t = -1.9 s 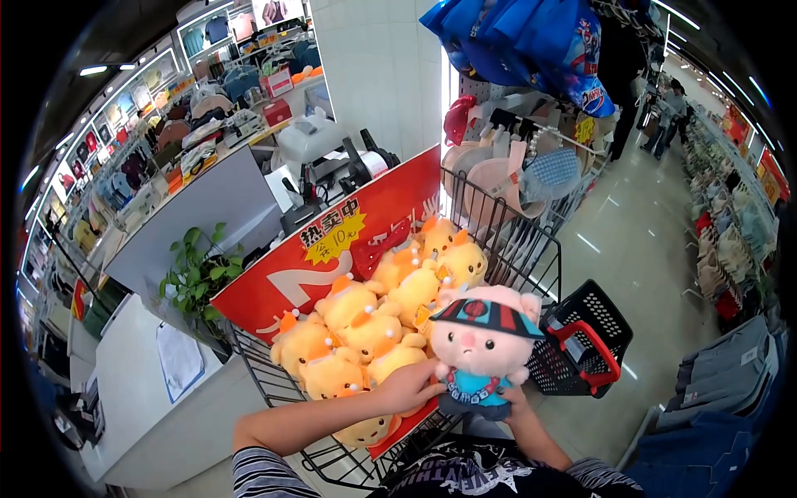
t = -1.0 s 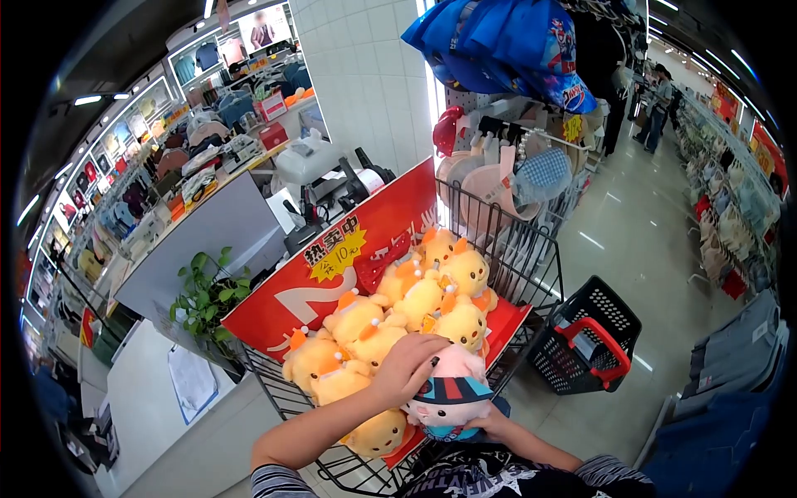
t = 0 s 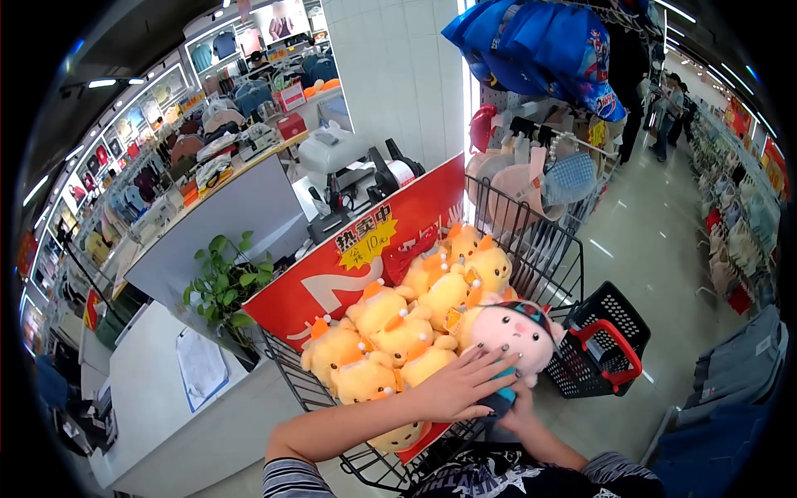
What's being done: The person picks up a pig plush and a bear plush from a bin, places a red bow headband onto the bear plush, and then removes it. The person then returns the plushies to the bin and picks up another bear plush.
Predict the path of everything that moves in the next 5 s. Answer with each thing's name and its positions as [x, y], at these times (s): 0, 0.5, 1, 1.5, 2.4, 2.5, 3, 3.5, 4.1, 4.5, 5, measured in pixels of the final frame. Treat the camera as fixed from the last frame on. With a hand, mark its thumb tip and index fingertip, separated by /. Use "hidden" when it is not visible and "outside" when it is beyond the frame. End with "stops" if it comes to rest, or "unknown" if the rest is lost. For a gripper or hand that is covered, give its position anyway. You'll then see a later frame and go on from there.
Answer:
pink pig plush with striped hat: [511, 349] [561, 341] [584, 349] [606, 313] [523, 352] [501, 362] stops
red sequin bow headband: [482, 127] [482, 127] [486, 124] [469, 104] [440, 284] [429, 306] [454, 334] [483, 374] [495, 320] [481, 326] [481, 329]
left hand: [489, 411]/[515, 373] [468, 347]/[478, 328] [496, 135]/[471, 123] [470, 98]/[470, 93] [417, 250]/[426, 250] [403, 278]/[411, 277] [428, 319]/[437, 314] [471, 350]/[476, 347] [464, 359]/[467, 358] [440, 366]/[439, 360] [441, 368]/[441, 364]
right hand: [507, 384]/[489, 367] [537, 384]/[534, 359] [557, 393]/[557, 369] [583, 357]/[579, 334] [528, 384]/[516, 368] [510, 392]/[499, 377] [531, 367]/[527, 344] [510, 387]/[504, 354] [523, 321]/[524, 302] [509, 329]/[507, 317] [511, 336]/[519, 311]

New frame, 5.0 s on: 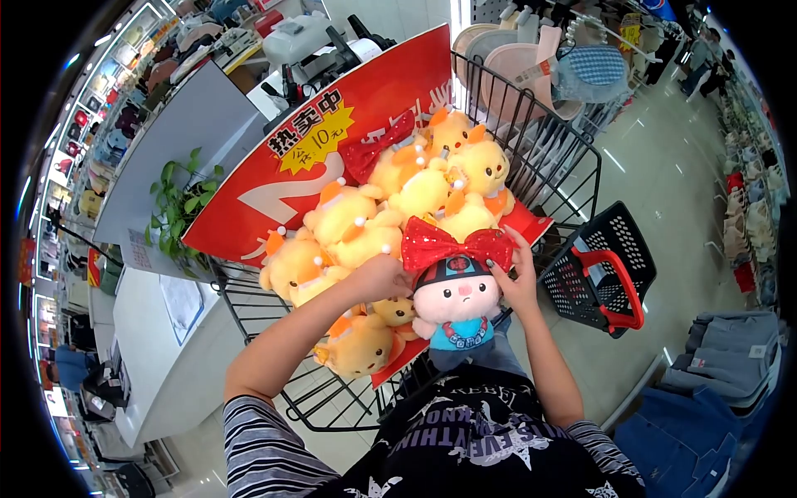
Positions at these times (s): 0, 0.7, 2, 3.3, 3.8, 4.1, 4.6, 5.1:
pink pig plush with striped hat: [457, 305] [475, 298] [508, 324] [448, 327] [452, 365] [470, 322] stops
red sequin bow headband: [457, 248] [486, 245] [526, 215] [453, 349] [433, 405] [481, 303] [494, 254] [477, 240]
left hand: [405, 294]/[407, 287] [422, 277]/[429, 262] [442, 314]/[462, 271] [423, 346]/[443, 311] [435, 349]/[453, 310] [437, 336]/[453, 295] [439, 340]/[453, 290] [435, 337]/[448, 288]
right hand: [495, 262]/[509, 232] [473, 318]/[525, 265] [493, 323]/[559, 268] [470, 343]/[483, 309] [467, 356]/[502, 311] [464, 341]/[496, 307] [460, 334]/[502, 286] [468, 340]/[513, 282]

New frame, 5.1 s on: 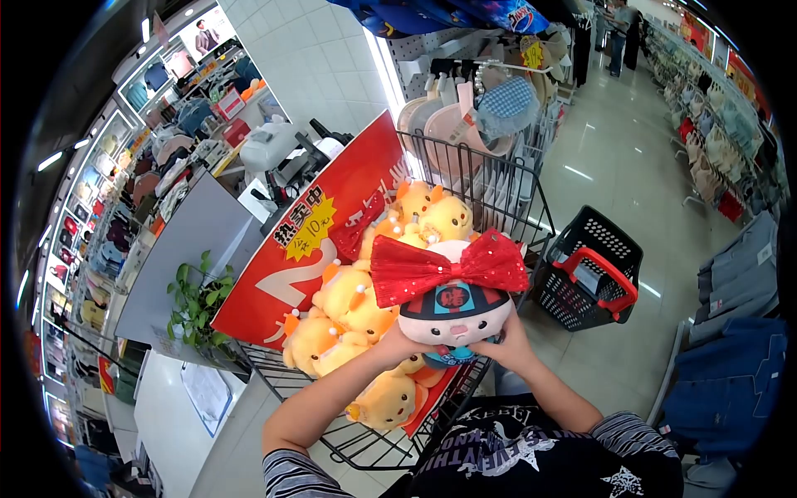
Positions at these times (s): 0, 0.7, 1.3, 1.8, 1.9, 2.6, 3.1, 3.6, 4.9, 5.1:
pink pig plush with striped hat: [456, 316] [450, 332] [468, 332] [462, 316] [456, 313] [445, 301] [414, 279] [409, 270] [446, 302] [446, 304]
red sequin bow headband: [451, 269] [438, 300] [487, 285] [468, 259] [462, 256] [439, 245] [395, 219] [393, 215] [441, 239] [441, 234]
left hand: [442, 354]/[442, 315] [444, 353]/[448, 314] [451, 369]/[457, 324] [446, 353]/[447, 315] [443, 350]/[444, 312] [433, 343]/[430, 299] [411, 320]/[401, 276] [409, 307]/[399, 273] [429, 341]/[432, 299] [428, 336]/[438, 306]
right hand: [469, 347]/[490, 291] [528, 325]/[508, 275] [554, 304]/[565, 263] [531, 315]/[532, 309] [521, 324]/[523, 317] [526, 324]/[531, 303] [518, 327]/[521, 297] [493, 339]/[484, 320] [514, 310]/[516, 276] [507, 315]/[507, 285]

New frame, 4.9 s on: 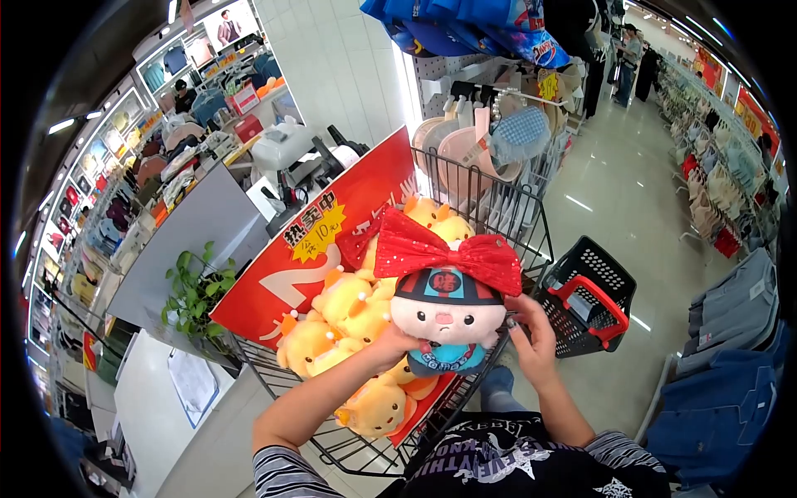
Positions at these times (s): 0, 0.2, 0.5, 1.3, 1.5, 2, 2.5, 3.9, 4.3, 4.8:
pink pig plush with striped hat: [447, 316] [448, 318] [450, 310] [481, 322] [487, 317] [483, 311] [470, 318] [459, 326] [470, 334] [464, 332]
red sequin bow headband: [448, 255] [450, 250] [448, 241] [520, 267] [532, 261] [509, 261] [483, 256] [490, 297] [506, 311] [499, 292]
left hand: [428, 351]/[434, 312] [429, 347]/[439, 319] [439, 341]/[439, 309] [451, 367]/[447, 309] [449, 361]/[443, 308] [439, 340]/[437, 323] [429, 339]/[426, 324] [422, 328]/[426, 310] [428, 345]/[428, 334] [422, 329]/[423, 317]
right hand: [513, 327]/[518, 296] [506, 332]/[508, 303] [490, 341]/[503, 297] [477, 342]/[476, 308] [476, 337]/[472, 307] [485, 337]/[487, 307] [486, 350]/[497, 305] [492, 359]/[504, 307] [492, 361]/[516, 295] [478, 356]/[493, 312]

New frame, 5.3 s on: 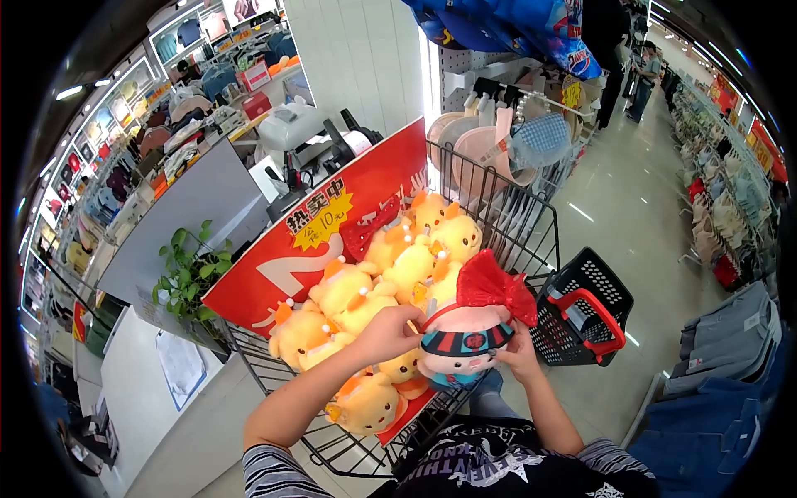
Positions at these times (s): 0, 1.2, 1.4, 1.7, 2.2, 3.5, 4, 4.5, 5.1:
pink pig plush with striped hat: [463, 345] [435, 366] [428, 369] [413, 371] [392, 376] [466, 262] [428, 257] [431, 259] [392, 280]
red sequin bow headband: [498, 289] [456, 316] [450, 311] [422, 275] [408, 267] [408, 267] [403, 265] [411, 267] [385, 250]
left hand: [424, 338]/[424, 326] [428, 331]/[434, 328] [425, 326]/[430, 323] [402, 301]/[405, 292] [391, 291]/[394, 278] [393, 295]/[393, 284] [391, 291]/[389, 281] [395, 296]/[396, 282] [376, 278]/[376, 265]
right hand: [492, 354]/[503, 313] [460, 379]/[465, 349] [461, 365]/[460, 350] [456, 366]/[455, 350] [445, 381]/[444, 365] [525, 230]/[520, 224] [504, 249]/[508, 233] [485, 264]/[480, 257] [474, 317]/[474, 312]

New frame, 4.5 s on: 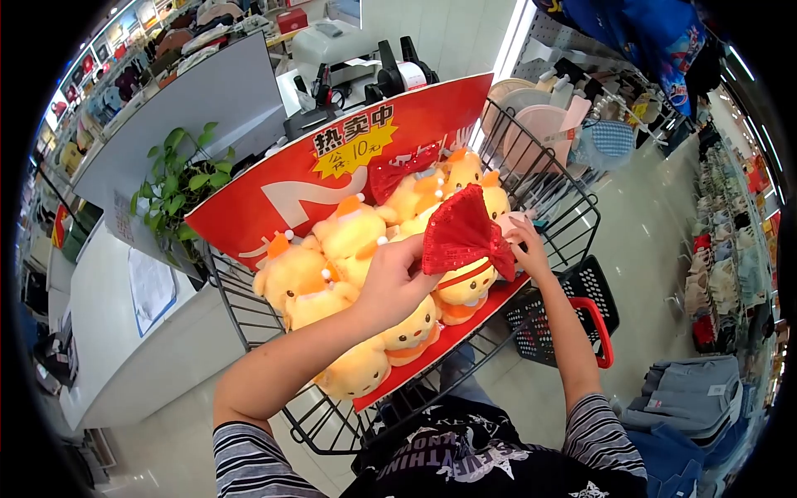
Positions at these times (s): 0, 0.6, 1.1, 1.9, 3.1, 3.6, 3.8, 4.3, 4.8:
red sequin bow headband: [471, 237] [449, 208] [445, 209] [450, 209] [481, 241] [490, 258] [491, 255] [486, 233] [490, 233]
yellow bear plush in orange outfit: [464, 286] [464, 286] [460, 278] [482, 281] [492, 301] [494, 303] [493, 304] [472, 304] [475, 315]
left hand: [443, 266]/[446, 249] [429, 239]/[430, 223] [429, 241]/[430, 224] [429, 243]/[431, 227] [450, 268]/[457, 264] [462, 294]/[463, 279] [455, 286]/[446, 278] [441, 243]/[450, 243] [446, 252]/[456, 250]
right hand: [513, 246]/[510, 237] [487, 298]/[488, 292] [449, 302]/[462, 269] [477, 303]/[494, 278] [478, 329]/[531, 298] [483, 322]/[533, 292] [482, 324]/[533, 295] [483, 340]/[517, 302] [522, 323]/[519, 315]

